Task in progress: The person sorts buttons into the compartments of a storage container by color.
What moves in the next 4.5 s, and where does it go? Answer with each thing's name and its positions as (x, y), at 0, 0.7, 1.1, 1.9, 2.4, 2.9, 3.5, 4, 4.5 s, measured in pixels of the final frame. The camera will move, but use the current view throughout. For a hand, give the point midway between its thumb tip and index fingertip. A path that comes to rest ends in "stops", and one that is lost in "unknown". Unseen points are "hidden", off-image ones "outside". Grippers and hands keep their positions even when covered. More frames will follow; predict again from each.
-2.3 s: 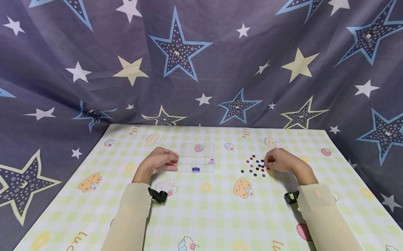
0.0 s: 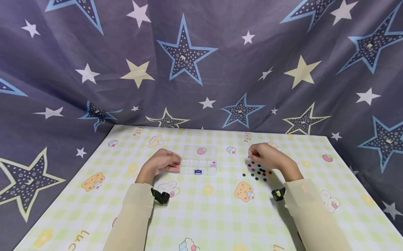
pink button: (249, 157) (234, 155) (228, 156) (214, 160) (212, 163) stops
right hand: (245, 157) (230, 155) (225, 156) (212, 158) (208, 160) (213, 158) (226, 158) (233, 159) (238, 161)

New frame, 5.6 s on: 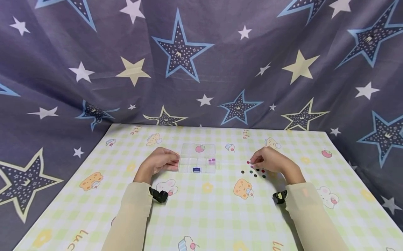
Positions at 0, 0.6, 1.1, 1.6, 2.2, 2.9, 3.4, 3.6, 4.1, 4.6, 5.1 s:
pink button: (252, 167) (252, 167) (252, 167) (251, 166) (251, 165) (249, 161) (244, 160) (239, 159) (228, 160) (219, 159) (213, 159)
right hand: (246, 165) (246, 166) (246, 167) (247, 166) (247, 167) (246, 165) (239, 162) (235, 161) (226, 159) (217, 157) (210, 157)

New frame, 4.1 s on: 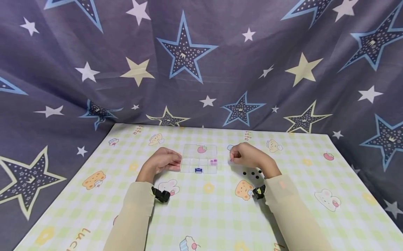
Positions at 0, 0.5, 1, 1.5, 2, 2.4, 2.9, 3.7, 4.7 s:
pink button: (230, 161) (221, 160) (215, 159) stops
right hand: (228, 160) (219, 158) (212, 158) (211, 158) (218, 157) (229, 157) (243, 157) (253, 157) (251, 159)

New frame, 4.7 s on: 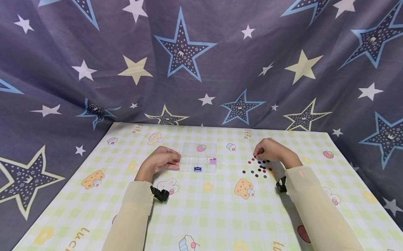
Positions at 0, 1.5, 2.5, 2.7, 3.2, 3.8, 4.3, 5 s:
dark blue button: (255, 156) (250, 155) (239, 156) (237, 156) (231, 157) (222, 156) (220, 159) (216, 162)
right hand: (250, 157) (247, 155) (235, 156) (234, 156) (229, 156) (221, 156) (217, 159) (214, 161)

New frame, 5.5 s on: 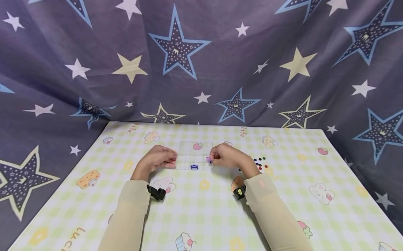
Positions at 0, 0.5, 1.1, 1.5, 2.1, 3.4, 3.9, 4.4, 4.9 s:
right hand: (208, 162) (210, 158) (228, 148) (237, 148) (248, 151) (251, 158) (250, 159) (249, 159) (247, 155)

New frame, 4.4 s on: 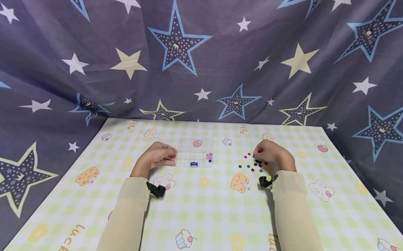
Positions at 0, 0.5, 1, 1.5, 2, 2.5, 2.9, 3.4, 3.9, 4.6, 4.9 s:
dark blue button: (254, 156) (251, 151) (245, 150) (236, 150) (229, 152) (224, 152) (219, 154) (214, 158) (211, 159) (210, 165) (210, 165)
right hand: (249, 157) (247, 152) (241, 150) (233, 150) (227, 151) (221, 152) (217, 154) (212, 156) (208, 159) (209, 159) (211, 155)

